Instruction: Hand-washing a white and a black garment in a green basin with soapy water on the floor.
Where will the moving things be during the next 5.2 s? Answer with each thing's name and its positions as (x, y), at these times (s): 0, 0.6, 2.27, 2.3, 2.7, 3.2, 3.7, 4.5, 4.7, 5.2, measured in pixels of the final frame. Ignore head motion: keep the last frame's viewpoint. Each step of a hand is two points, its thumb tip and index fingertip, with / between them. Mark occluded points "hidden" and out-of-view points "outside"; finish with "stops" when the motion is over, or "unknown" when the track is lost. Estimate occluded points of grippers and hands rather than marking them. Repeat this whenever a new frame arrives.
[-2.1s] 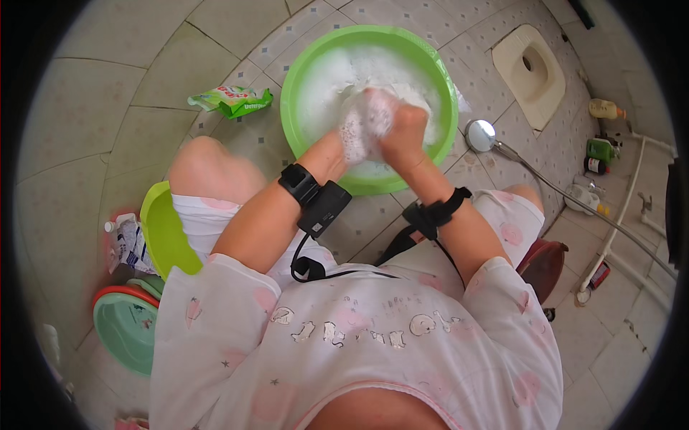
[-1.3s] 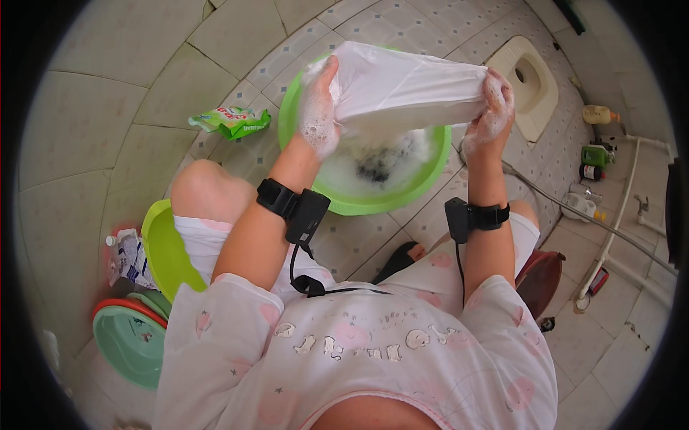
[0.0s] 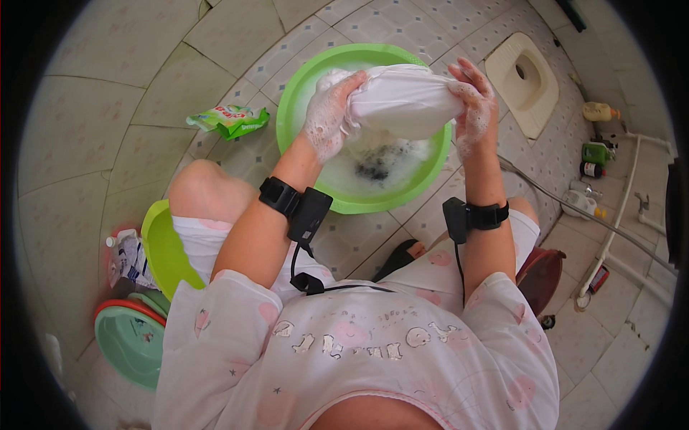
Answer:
white garment: (401, 100) (387, 101) (389, 90) (392, 89) (394, 93) (389, 99) (370, 95) (380, 114) (365, 120) (367, 105)
left hand: (361, 74)/(372, 76) (376, 78)/(394, 79) (352, 72)/(363, 62) (356, 78)/(367, 69) (387, 98)/(386, 91) (342, 67)/(365, 67) (337, 64)/(368, 64) (368, 120)/(380, 126) (361, 114)/(374, 120) (372, 100)/(393, 107)
right hand: (456, 87)/(461, 61) (414, 81)/(407, 82) (443, 80)/(429, 72) (459, 74)/(440, 65) (412, 102)/(411, 79) (455, 75)/(441, 75) (386, 126)/(392, 100) (380, 115)/(382, 107) (346, 135)/(350, 120) (372, 111)/(379, 99)

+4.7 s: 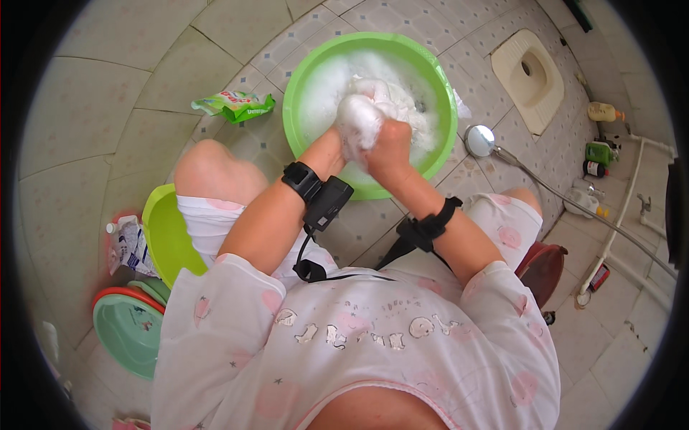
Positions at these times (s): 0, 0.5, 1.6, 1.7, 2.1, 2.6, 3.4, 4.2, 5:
white garment: (375, 107) (376, 92) (394, 95) (395, 100) (376, 105) (393, 112) (401, 121) (433, 118) (416, 125)
green plastic basin: (369, 116) (369, 116) (369, 116) (369, 116) (369, 116) (369, 116) (376, 112) (414, 113) (414, 113)
left hand: (370, 102)/(383, 108) (382, 88)/(403, 96) (404, 95)/(407, 87) (406, 99)/(410, 88) (375, 99)/(399, 99) (395, 102)/(402, 98) (394, 115)/(387, 102) (427, 110)/(428, 108) (420, 112)/(426, 107)
right hand: (356, 120)/(360, 106) (382, 98)/(389, 87) (402, 93)/(394, 91) (409, 79)/(385, 84) (355, 127)/(359, 114) (400, 113)/(407, 112) (442, 122)/(452, 120) (442, 109)/(433, 105) (417, 118)/(421, 112)

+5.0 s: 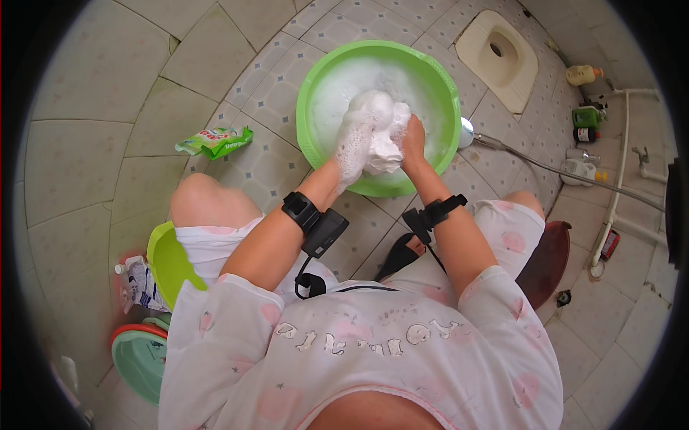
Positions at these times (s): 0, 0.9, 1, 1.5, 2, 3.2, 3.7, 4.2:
white garment: (380, 129) (357, 126) (358, 124) (370, 128) (373, 121) (366, 92) stops
dark gray garment: hidden hidden hidden hidden hidden (386, 124) (399, 129) (369, 125)
left hand: (380, 116)/(388, 109) (364, 117)/(379, 119) (368, 116)/(382, 117) (375, 109)/(387, 111) (358, 101)/(367, 99) (349, 106)/(353, 99) (359, 112)/(362, 105) (370, 120)/(378, 117)
right hand: (386, 122)/(390, 115) (361, 121)/(364, 116) (367, 119)/(368, 113) (405, 96)/(411, 93) (407, 136)/(408, 124) (395, 105)/(396, 94) (407, 126)/(411, 115) (358, 124)/(364, 110)

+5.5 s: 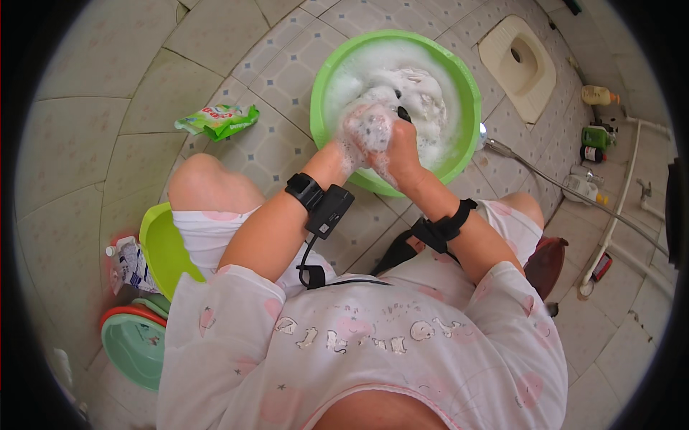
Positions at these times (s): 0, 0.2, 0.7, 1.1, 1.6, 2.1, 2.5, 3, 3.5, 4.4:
dark gray garment: (379, 125) (385, 121) (395, 116) (383, 112) (412, 97) (425, 97) (426, 98) (414, 125) (402, 142) (397, 138)
black garment with lettered band: hidden hidden (394, 150) (386, 135) (376, 118) (380, 117) (379, 107) (367, 86) stops
left hand: (375, 103)/(390, 104) (376, 94)/(394, 97) (389, 85)/(401, 92) (376, 84)/(387, 86) (381, 82)/(392, 88) (368, 109)/(369, 106) (372, 80)/(379, 87) (385, 105)/(383, 91) (387, 109)/(390, 107) (395, 98)/(409, 101)
right hand: (362, 135)/(364, 119) (372, 133)/(369, 116) (391, 95)/(395, 91) (374, 101)/(380, 100) (447, 74)/(441, 77) (456, 85)/(463, 73) (419, 124)/(416, 113) (409, 142)/(406, 124) (397, 134)/(400, 129) (374, 151)/(382, 135)

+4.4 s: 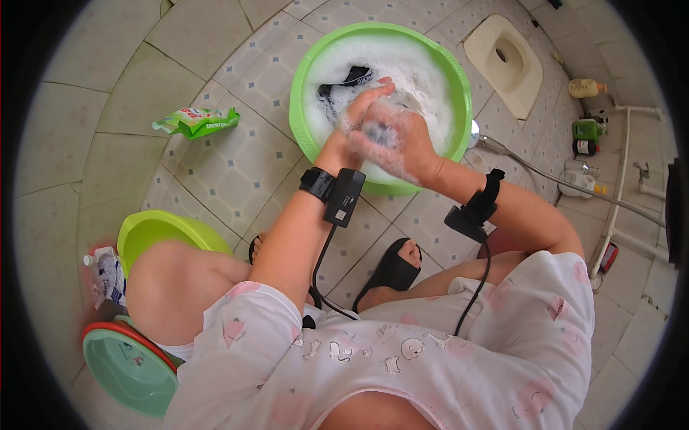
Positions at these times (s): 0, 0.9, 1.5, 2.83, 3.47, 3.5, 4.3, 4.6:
dark gray garment: (381, 129) (388, 94) (445, 66) (400, 118) (398, 123) (413, 108) (416, 98) (392, 141)
left hand: (376, 87)/(392, 90) (370, 64)/(368, 67) (407, 46)/(430, 62) (389, 90)/(403, 95) (396, 90)/(410, 94) (397, 94)/(411, 98) (412, 74)/(400, 63) (384, 79)/(400, 93)
right hand: (357, 142)/(365, 125) (398, 63)/(401, 75) (482, 11)/(457, 5) (393, 102)/(406, 106) (383, 112)/(390, 117) (374, 123)/(384, 126) (426, 78)/(426, 93) (377, 106)/(377, 114)

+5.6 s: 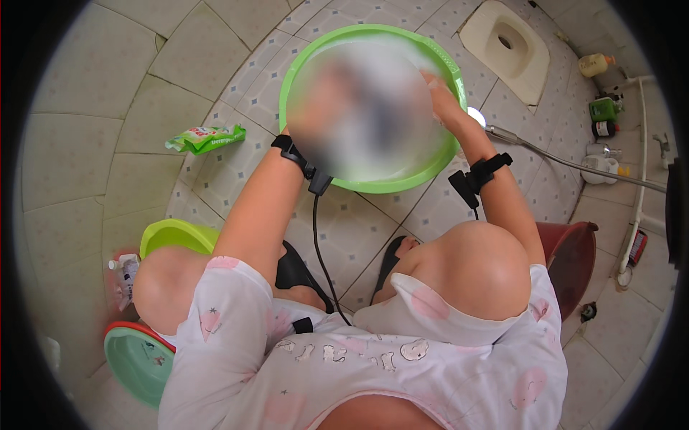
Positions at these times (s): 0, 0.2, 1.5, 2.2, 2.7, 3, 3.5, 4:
dark gray garment: (377, 116) (381, 127) (392, 90) (375, 104) (388, 106) (389, 116) (391, 90) (385, 114)
left hand: (361, 96)/(346, 63) (357, 134)/(359, 114) (379, 93)/(381, 76) (364, 77)/(376, 78) (376, 127)/(376, 93) (381, 125)/(384, 99) (385, 69)/(385, 62) (377, 139)/(374, 110)
right hand: (406, 91)/(421, 73) (391, 124)/(398, 105) (410, 55)/(401, 54) (368, 83)/(376, 82) (410, 112)/(419, 106) (400, 120)/(402, 115) (411, 70)/(416, 63) (408, 138)/(400, 114)

